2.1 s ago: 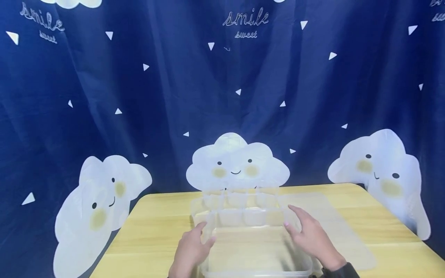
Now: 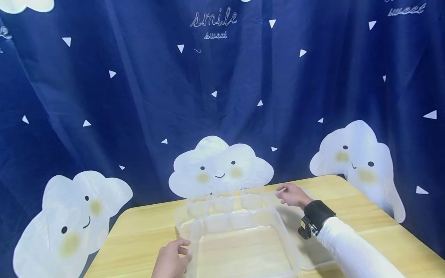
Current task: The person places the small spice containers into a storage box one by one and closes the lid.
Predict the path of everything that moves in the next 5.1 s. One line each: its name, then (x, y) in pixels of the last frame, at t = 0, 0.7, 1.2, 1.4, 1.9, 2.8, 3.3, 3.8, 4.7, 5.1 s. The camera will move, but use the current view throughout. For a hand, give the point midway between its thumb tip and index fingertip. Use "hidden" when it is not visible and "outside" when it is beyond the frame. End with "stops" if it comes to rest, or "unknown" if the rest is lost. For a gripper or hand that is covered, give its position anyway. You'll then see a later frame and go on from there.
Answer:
small clear plastic spice container: (254, 198) (254, 198) (254, 198) (254, 198) (252, 197) (251, 196) (252, 195) (252, 194) (253, 190) (254, 188)
right hand: (276, 194) (270, 188) (268, 186) (266, 185) (262, 183) (260, 185) (262, 185) (262, 184) (263, 181) (264, 180)

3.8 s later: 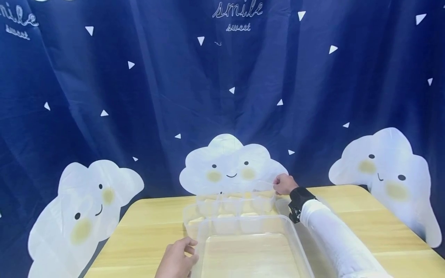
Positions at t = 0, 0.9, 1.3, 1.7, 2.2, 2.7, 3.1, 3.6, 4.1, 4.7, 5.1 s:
small clear plastic spice container: (264, 198) (265, 193) (266, 191) (266, 190) (268, 188) (271, 184) (270, 184) (271, 185) (272, 189) (272, 189) (273, 193)
right hand: (275, 189) (277, 185) (278, 184) (279, 183) (281, 183) (285, 181) (285, 181) (285, 183) (286, 186) stops

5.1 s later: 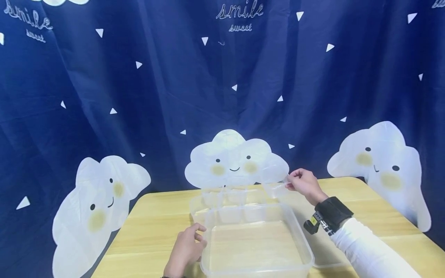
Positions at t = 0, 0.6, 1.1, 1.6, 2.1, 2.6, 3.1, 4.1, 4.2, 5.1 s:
small clear plastic spice container: (275, 183) (274, 189) (273, 194) (273, 199) (274, 202) (274, 206) (275, 209) (276, 213) (275, 213) (275, 219)
right hand: (289, 178) (290, 181) (291, 187) (291, 194) (292, 200) (291, 206) (292, 208) (291, 212) (291, 212) (289, 216)

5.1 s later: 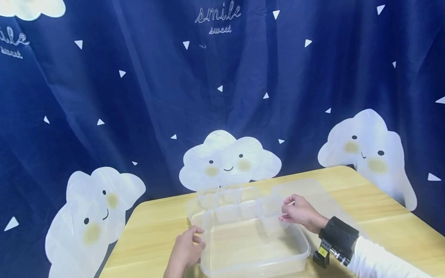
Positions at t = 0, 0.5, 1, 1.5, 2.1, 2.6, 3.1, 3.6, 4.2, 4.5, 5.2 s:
right hand: (284, 209) (281, 212) (282, 216) (279, 220) (280, 223) (281, 224) (283, 224) (286, 224) (286, 223) (288, 220) (284, 207)

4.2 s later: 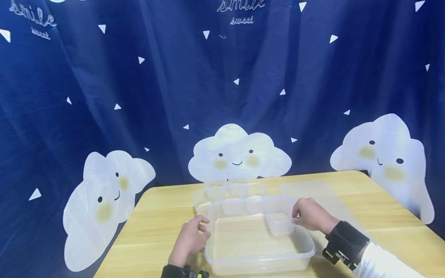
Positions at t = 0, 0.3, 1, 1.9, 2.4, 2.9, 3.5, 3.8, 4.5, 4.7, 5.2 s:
right hand: (292, 222) (294, 219) (291, 206) (281, 192) (274, 190) (270, 190) (266, 190) (266, 191) (271, 190) stops

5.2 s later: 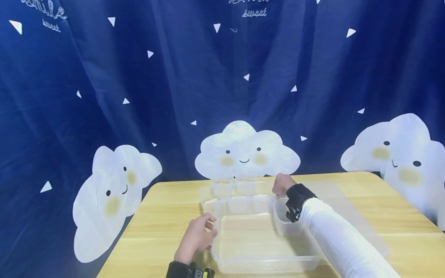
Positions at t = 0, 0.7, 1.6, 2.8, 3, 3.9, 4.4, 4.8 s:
small clear plastic spice container: (264, 196) (264, 194) (266, 190) (268, 184) (268, 183) (270, 182) stops
right hand: (280, 190) (278, 190) (281, 186) (281, 182) (280, 181) (283, 178) stops

